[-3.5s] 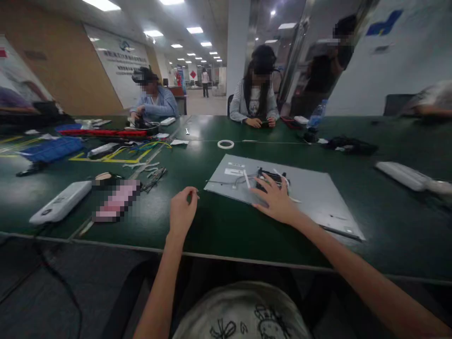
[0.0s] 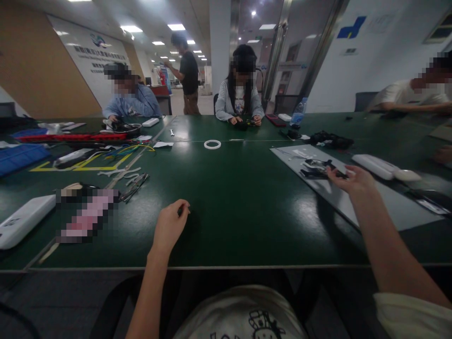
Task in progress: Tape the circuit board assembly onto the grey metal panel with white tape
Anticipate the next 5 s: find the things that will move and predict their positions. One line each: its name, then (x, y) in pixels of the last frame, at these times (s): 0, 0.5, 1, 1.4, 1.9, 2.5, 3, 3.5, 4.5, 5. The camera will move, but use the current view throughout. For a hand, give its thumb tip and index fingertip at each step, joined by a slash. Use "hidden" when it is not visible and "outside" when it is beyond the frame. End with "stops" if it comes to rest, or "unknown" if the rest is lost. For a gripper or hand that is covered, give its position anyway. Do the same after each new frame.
circuit board assembly in black frame with cables: hidden hidden (302, 154) (227, 192) stops
white tape strip: hidden hidden hidden (346, 177) (346, 177) (346, 176) (343, 181) (330, 157) (216, 203) (216, 202)
left hand: (187, 206)/(190, 208) (188, 207)/(192, 209) (189, 206)/(193, 208) (207, 192)/(211, 188) (240, 194)/(239, 187) stops

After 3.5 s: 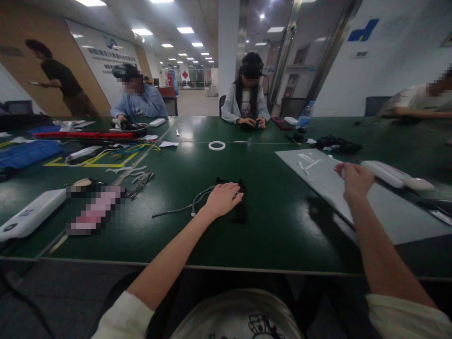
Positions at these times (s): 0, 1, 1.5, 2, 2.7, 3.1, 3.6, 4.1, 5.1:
white tape strip: (337, 162) (220, 203) stops
white tape strip: (304, 169) (304, 169) (303, 168) (301, 169) (258, 182) (220, 194) (220, 195) (222, 195) (226, 197)
right hand: (345, 168)/(336, 165) (258, 180)/(259, 168) (305, 170)/(309, 179) (302, 171)/(303, 174) (235, 188)/(230, 185) (233, 203)/(227, 202) (233, 205)/(227, 204) (236, 207)/(231, 206) (304, 166)/(310, 163)

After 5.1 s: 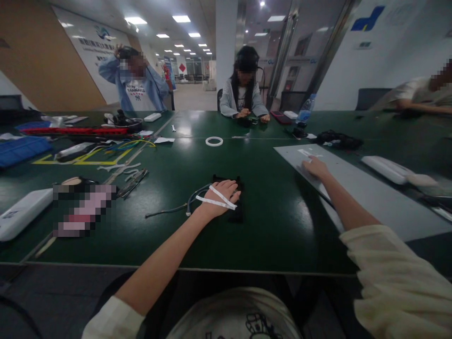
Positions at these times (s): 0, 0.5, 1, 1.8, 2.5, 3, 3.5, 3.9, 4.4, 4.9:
grey metal panel: (354, 187) (354, 187) (354, 187) (354, 187) (354, 187) (354, 188) (346, 189) (320, 189) (275, 200) (249, 197)
circuit board assembly in black frame with cables: (229, 193) (229, 193) (227, 193) (229, 196) (231, 197) (230, 197) (231, 195) (229, 187) (240, 177) (243, 188)
white tape strip: (215, 202) (215, 203) (216, 204) (215, 202) (213, 202) (206, 200) (204, 199) (197, 194) (203, 181) (217, 188)
white tape strip: (222, 196) (222, 197) (222, 197) (220, 195) (221, 196) (215, 196) (213, 195) (206, 190) (214, 176) (228, 185)
white tape strip: (311, 159) (300, 156) (287, 151) (260, 170) (227, 192) (221, 191) (221, 190) (217, 183) (227, 169) (238, 180)
left hand: (239, 193)/(238, 186) (239, 193)/(238, 186) (239, 193)/(238, 186) (236, 198)/(238, 190) (239, 196)/(239, 184) (236, 205)/(235, 190) (233, 206)/(237, 191) (229, 198)/(232, 182) (239, 186)/(242, 169) (246, 196)/(248, 183)

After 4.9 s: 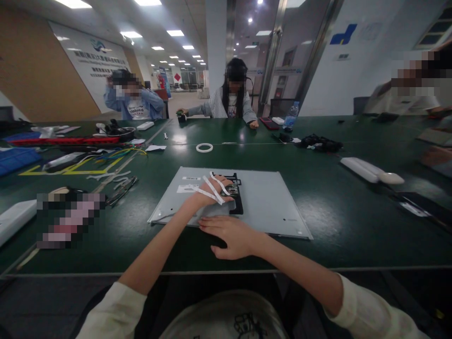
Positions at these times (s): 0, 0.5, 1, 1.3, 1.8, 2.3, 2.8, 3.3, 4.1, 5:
white tape strip: (203, 192) (202, 201) (186, 206) (185, 207) (187, 209) (187, 212) (234, 179) (230, 167) (234, 186) (233, 185)
white tape strip: (213, 189) (212, 197) (196, 201) (196, 202) (195, 202) (192, 200) (182, 191) (204, 181) (213, 185) (214, 186)
white tape strip: (220, 184) (218, 192) (202, 194) (202, 194) (199, 192) (195, 189) (184, 181) (206, 171) (216, 181) (217, 182)
left hand: (230, 199)/(232, 186) (228, 204)/(229, 190) (212, 203)/(217, 191) (213, 203)/(217, 191) (210, 191)/(214, 181) (205, 190)/(208, 179) (195, 178)/(198, 168) (215, 173)/(219, 161) (225, 186)/(228, 184) (227, 187)/(229, 181)
right hand: (212, 251)/(199, 229) (214, 257)/(197, 237) (213, 257)/(198, 237) (211, 254)/(197, 238) (216, 208)/(213, 204) (201, 222)/(205, 226) (235, 179)/(236, 183) (234, 178)/(235, 179) (240, 189)/(240, 196) (243, 192)/(246, 191)

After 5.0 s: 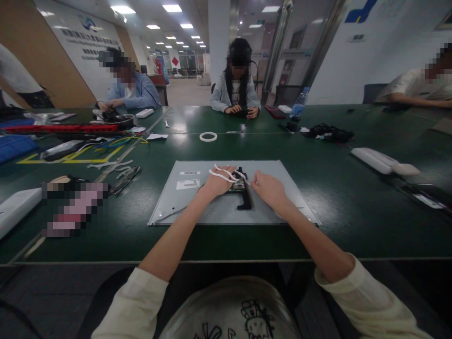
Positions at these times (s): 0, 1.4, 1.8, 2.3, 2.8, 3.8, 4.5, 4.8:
white tape strip: (221, 176) (244, 190) (250, 196) (245, 196) (244, 197) (246, 200) stops
white tape strip: (225, 171) (218, 182) (242, 214) (242, 214) (235, 207) (226, 196) (193, 171) (197, 187)
left hand: (235, 177)/(237, 170) (231, 183)/(236, 178) (250, 214)/(250, 198) (249, 214)/(246, 198) (243, 211)/(247, 201) (237, 211)/(243, 201) (196, 208)/(201, 201) (198, 211)/(202, 203)
right hand: (252, 182)/(255, 181) (254, 188)/(260, 196) (256, 194)/(263, 202) (253, 193)/(261, 193) (252, 201)/(244, 193) (241, 195)/(231, 192) (204, 177)/(193, 173) (207, 197)/(194, 191)

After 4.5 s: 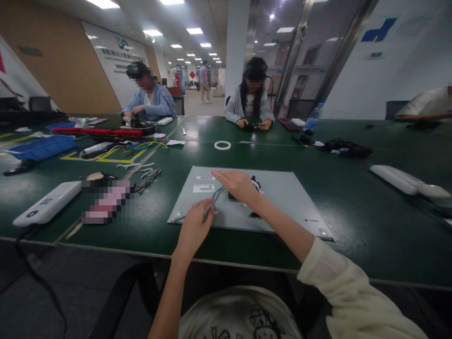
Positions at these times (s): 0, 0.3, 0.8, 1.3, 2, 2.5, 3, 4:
white tape strip: (213, 176) (214, 191) (214, 195) (212, 190) hidden hidden hidden hidden
left hand: (214, 210)/(219, 204) (215, 213)/(219, 206) (213, 210)/(217, 206) (212, 212)/(217, 195) (215, 204)/(217, 192) (218, 204)/(216, 192) (223, 205)/(216, 190) (222, 205)/(218, 194)
right hand: (223, 182)/(212, 178) (223, 202)/(211, 195) (223, 197)/(211, 188) (222, 207)/(209, 194) (222, 232)/(211, 203) (224, 233)/(212, 208) (258, 206)/(249, 197) (263, 204)/(263, 205)

